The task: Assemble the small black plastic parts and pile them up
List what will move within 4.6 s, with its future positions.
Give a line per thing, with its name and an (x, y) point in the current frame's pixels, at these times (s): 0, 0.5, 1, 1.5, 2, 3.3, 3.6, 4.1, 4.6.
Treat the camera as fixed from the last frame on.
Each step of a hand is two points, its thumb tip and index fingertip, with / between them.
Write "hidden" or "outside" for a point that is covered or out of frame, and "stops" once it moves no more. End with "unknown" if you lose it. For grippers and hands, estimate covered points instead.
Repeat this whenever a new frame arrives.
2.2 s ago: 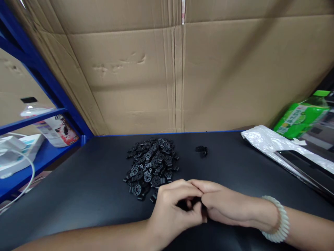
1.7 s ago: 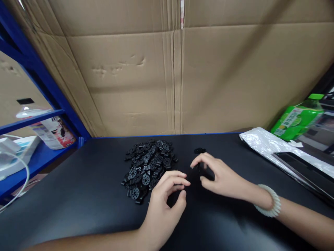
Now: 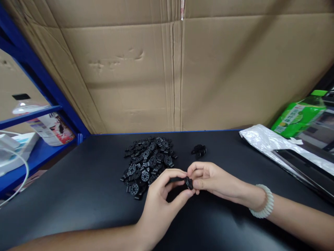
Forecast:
small black plastic clip: (189, 183) (193, 192) (197, 200) (195, 201) (197, 201) hidden hidden hidden hidden
small black plastic clip: hidden hidden hidden hidden hidden (167, 161) (180, 162) (189, 189) (187, 192)
left hand: (189, 190)/(188, 179) (199, 200)/(199, 188) (193, 197)/(201, 197) (195, 208)/(202, 200) (190, 208)/(194, 203) (206, 233)/(189, 247) (199, 215)/(190, 234) (192, 194)/(189, 185) (196, 200)/(190, 189)
right hand: (191, 188)/(189, 180) (197, 204)/(177, 182) (202, 212)/(188, 202) (202, 216)/(185, 202) (201, 213)/(187, 198) (190, 177)/(169, 169) (190, 170)/(180, 166) (195, 192)/(200, 197) (188, 201)/(197, 202)

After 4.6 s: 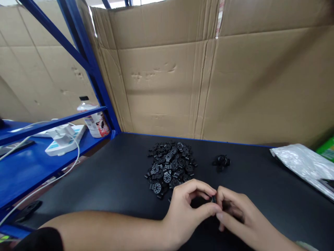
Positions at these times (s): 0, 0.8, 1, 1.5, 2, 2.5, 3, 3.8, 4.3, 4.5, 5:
small black plastic clip: (213, 200) (218, 204) (218, 205) (220, 209) (218, 203) (224, 215) (225, 218) hidden hidden hidden hidden
left hand: (224, 211)/(217, 198) (229, 216)/(226, 204) (231, 219)/(225, 205) (231, 223)/(228, 209) (229, 218)/(225, 204) (236, 231)/(232, 217) (224, 227)/(225, 223) (223, 246)/(224, 204) outside/(226, 208) (216, 229)/(229, 209) (224, 222)/(224, 205)
right hand: (214, 210)/(222, 214) (221, 209)/(208, 194) (225, 219)/(206, 195) (226, 223)/(205, 200) (226, 218)/(205, 195) (231, 227)/(214, 211) (230, 226)/(220, 217) (232, 170)/(222, 159) (234, 173)/(226, 168) (233, 176)/(224, 172) (226, 186)/(220, 182)

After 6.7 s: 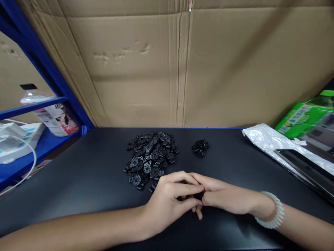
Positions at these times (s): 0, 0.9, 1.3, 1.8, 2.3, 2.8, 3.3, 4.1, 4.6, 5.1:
small black plastic clip: (199, 196) (197, 171) (202, 148) hidden hidden hidden hidden hidden hidden hidden
small black plastic clip: hidden hidden hidden hidden (170, 159) (186, 171) (193, 189) (195, 199) (199, 181) hidden
left hand: (203, 201)/(211, 192) (187, 179)/(188, 170) (194, 209)/(206, 198) (207, 234)/(211, 217) (202, 229)/(209, 216) (187, 182)/(181, 172) (198, 197)/(197, 185) (200, 206)/(206, 198) (189, 183)/(195, 174) (194, 203)/(207, 199)
right hand: (202, 205)/(187, 194) (205, 176)/(196, 165) (205, 154)/(199, 143) (185, 170)/(165, 161) (175, 159)/(170, 161) (194, 173)/(195, 170) (197, 196)/(183, 181) (200, 206)/(186, 194) (205, 190)/(189, 174) (203, 162)/(189, 153)

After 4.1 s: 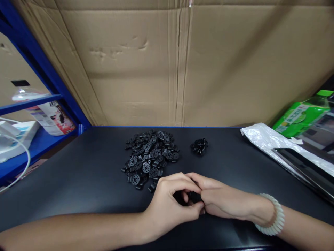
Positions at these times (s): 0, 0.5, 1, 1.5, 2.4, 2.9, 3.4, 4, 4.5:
small black plastic clip: (195, 198) (198, 180) hidden hidden hidden hidden hidden hidden hidden
small black plastic clip: hidden hidden hidden (175, 151) (189, 178) (194, 193) (196, 198) (199, 197) (202, 152)
left hand: (199, 205)/(205, 197) (189, 182)/(194, 173) (194, 203)/(207, 198) (194, 201)/(206, 202) (190, 187)/(192, 175) (195, 199)/(203, 193) (195, 204)/(205, 197) (192, 195)/(198, 189) (198, 226)/(205, 212)
right hand: (200, 206)/(186, 193) (205, 189)/(189, 173) (203, 161)/(188, 152) (181, 153)/(178, 155) (196, 179)/(191, 167) (193, 199)/(183, 188) (199, 205)/(183, 196) (200, 203)/(187, 194) (205, 157)/(197, 142)

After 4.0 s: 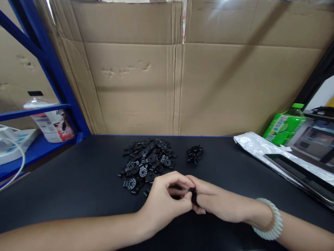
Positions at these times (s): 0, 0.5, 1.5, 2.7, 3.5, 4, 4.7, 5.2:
small black plastic clip: (194, 197) (197, 155) hidden hidden hidden hidden hidden hidden
small black plastic clip: hidden hidden (188, 196) (188, 188) (182, 176) (182, 177) (198, 154) hidden
small black plastic clip: hidden hidden hidden hidden hidden hidden (166, 162) (174, 166)
left hand: (188, 196)/(194, 189) (194, 230)/(201, 214) (191, 205)/(198, 187) (190, 195)/(197, 187) (178, 174)/(180, 171) (180, 174)/(181, 173) (185, 196)/(189, 189) (193, 215)/(194, 187)
right hand: (196, 203)/(183, 194) (201, 160)/(192, 146) (198, 163)/(194, 157) (192, 197)/(181, 189) (185, 188)/(180, 168) (184, 185)/(180, 168) (196, 161)/(193, 149) (201, 158)/(193, 152)

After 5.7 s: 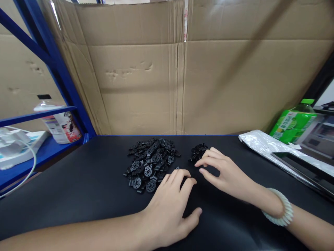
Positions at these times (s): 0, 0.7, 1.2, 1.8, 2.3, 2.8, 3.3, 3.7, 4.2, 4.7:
small black plastic clip: (186, 177) (190, 183) (194, 188) (197, 197) (198, 190) (191, 186) (197, 175) hidden hidden hidden
left hand: (197, 210)/(199, 185) (198, 208)/(204, 205) (197, 195)/(201, 186) (196, 203)/(204, 199) (188, 195)/(197, 195) (185, 181)/(190, 180) (183, 183)/(187, 175) (198, 222)/(199, 186) (186, 202)/(206, 201) (201, 203)/(204, 189)
right hand: (203, 169)/(197, 169) (207, 177)/(186, 170) (196, 192)/(186, 191) (202, 201)/(188, 198) (202, 198)/(191, 195) (189, 200)/(182, 176) (203, 183)/(192, 170) (204, 168)/(193, 151) (216, 172)/(208, 177) (210, 176)/(202, 177)

